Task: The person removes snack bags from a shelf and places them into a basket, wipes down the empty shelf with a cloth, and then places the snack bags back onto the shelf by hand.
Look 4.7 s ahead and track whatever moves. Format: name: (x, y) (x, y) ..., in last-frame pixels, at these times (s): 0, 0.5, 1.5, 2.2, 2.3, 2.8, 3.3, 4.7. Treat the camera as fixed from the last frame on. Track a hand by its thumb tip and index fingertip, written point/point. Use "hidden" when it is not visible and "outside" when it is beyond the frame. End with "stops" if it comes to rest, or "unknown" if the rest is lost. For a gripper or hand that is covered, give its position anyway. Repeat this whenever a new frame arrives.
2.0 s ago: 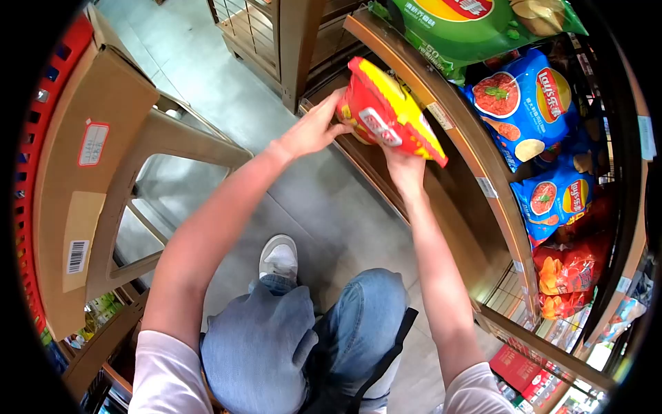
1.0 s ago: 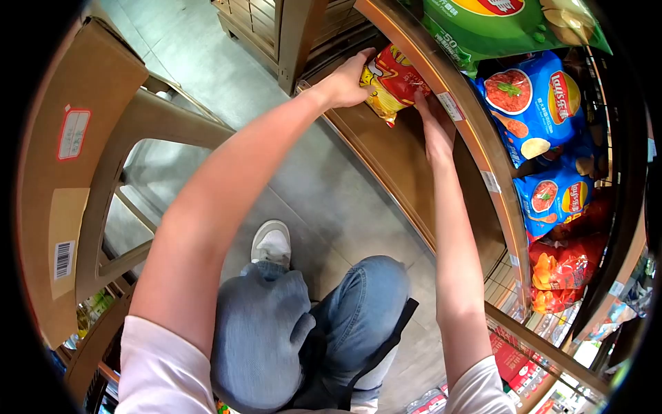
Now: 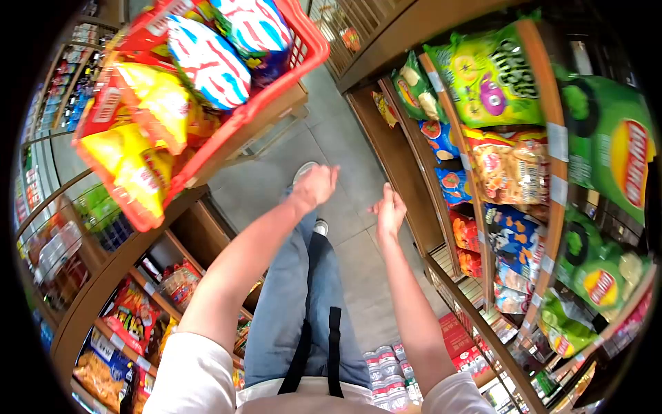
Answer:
red and yellow Ridge chip bag: (126, 171) (126, 171) (126, 171) (104, 181) (88, 198) hidden outside (377, 180)
left hand: (337, 168)/(327, 182) (292, 314)/(293, 319) (97, 223)/(103, 213) (92, 171)/(93, 167) (68, 180)/(71, 179) unknown
right hand: (388, 184)/(384, 202) (398, 306)/(419, 326) (146, 250)/(165, 216) (89, 245)/(113, 183) (78, 248)/(96, 185) unknown

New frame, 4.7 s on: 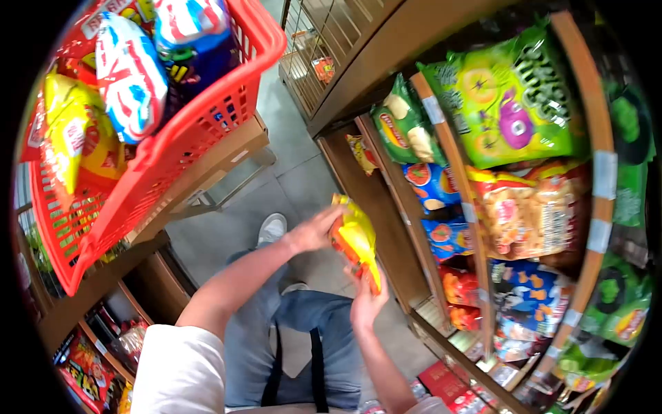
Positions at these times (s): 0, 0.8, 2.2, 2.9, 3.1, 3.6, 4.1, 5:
red and yellow Ridge chip bag: (355, 240) (360, 167) (359, 164) stops
left hand: (341, 240)/(349, 213) (347, 175)/(352, 153) (337, 167)/(333, 137) (303, 184)/(299, 173) (272, 217)/(274, 212) (326, 407)/(308, 387) unknown
right hand: (364, 272)/(370, 259) (372, 183)/(377, 176) (365, 189)/(378, 184) (334, 214)/(359, 198) (344, 251)/(375, 232) (435, 341)/(459, 296) (516, 353)/(500, 356) outside

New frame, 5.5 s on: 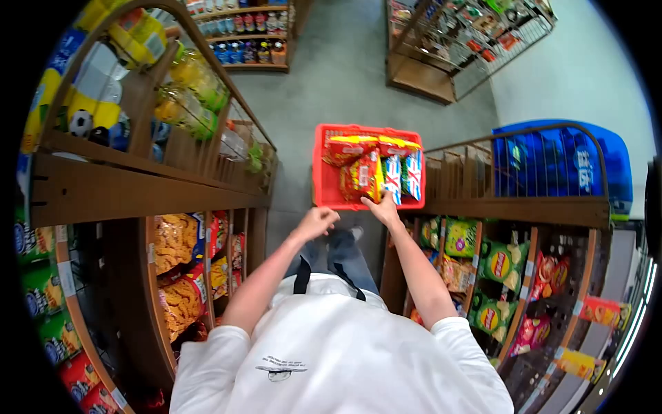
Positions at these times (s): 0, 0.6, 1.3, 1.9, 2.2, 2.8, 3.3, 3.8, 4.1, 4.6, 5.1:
red and yellow Ridge chip bag: (363, 177) (358, 175) (433, 249) (411, 368) (408, 371) (392, 320) (390, 276) (401, 271) (405, 268) (414, 263) (415, 263)
left hand: (337, 214)/(338, 219) (319, 223)/(321, 227) (368, 270)/(361, 228) (394, 369)/(409, 360) (386, 366)/(401, 355) (382, 316)/(392, 303) (385, 267)/(395, 264) (391, 266)/(399, 262) (396, 266)/(403, 262) (412, 263)/(416, 260) (419, 262)/(424, 256)
right hand: (362, 197)/(384, 190) (369, 182)/(367, 184) (447, 282)/(453, 269) (423, 395)/(431, 384) (419, 396)/(430, 387) (394, 344)/(406, 330) (382, 298)/(394, 289) (393, 277)/(398, 275) (404, 273)/(404, 271) (417, 271)/(418, 267) (423, 274)/(425, 268)

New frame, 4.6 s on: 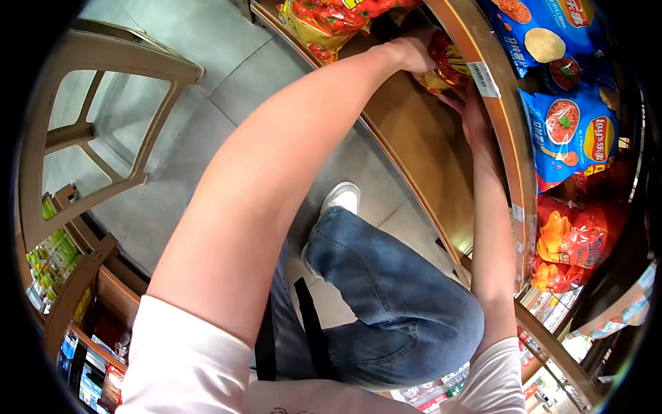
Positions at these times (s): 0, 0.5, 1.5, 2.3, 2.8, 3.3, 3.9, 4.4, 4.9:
left hand: (442, 65)/(443, 51) (455, 52)/(452, 31) outside unknown
right hand: (471, 78)/(463, 68) (488, 77)/(478, 61) (559, 357)/(558, 345) unknown

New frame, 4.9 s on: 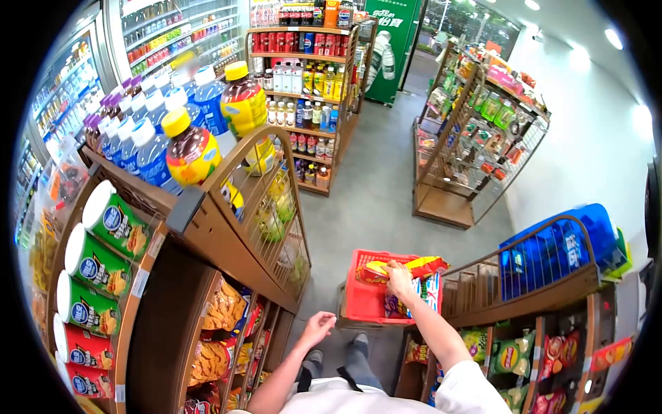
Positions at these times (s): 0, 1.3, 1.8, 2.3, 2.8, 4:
red and yellow Ridge chip bag: (379, 273) (461, 388) outside outside outside (405, 396)
left hand: (335, 319)/(334, 316) outside/(458, 380) outside outside outside (403, 393)/(414, 386)
right hand: (390, 280)/(383, 267) (487, 401)/(493, 389) outside outside outside (400, 404)/(411, 398)

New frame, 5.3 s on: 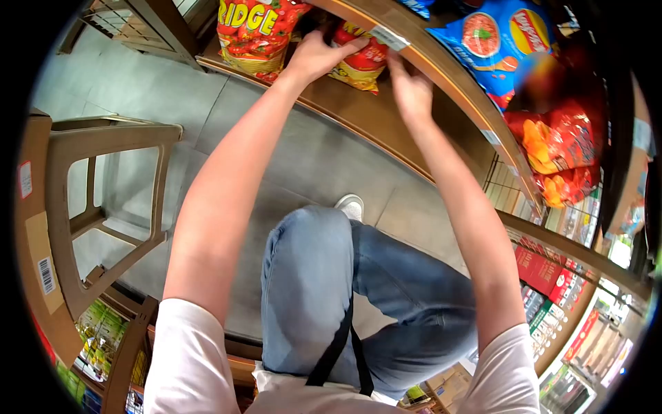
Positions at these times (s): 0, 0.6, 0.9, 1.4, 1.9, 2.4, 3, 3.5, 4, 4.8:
left hand: (362, 45)/(340, 30) (342, 157)/(333, 161) (326, 183)/(319, 185) outside unknown
right hand: (388, 55)/(397, 49) (376, 186)/(392, 189) (338, 174)/(353, 184) (502, 315)/(488, 294) unknown

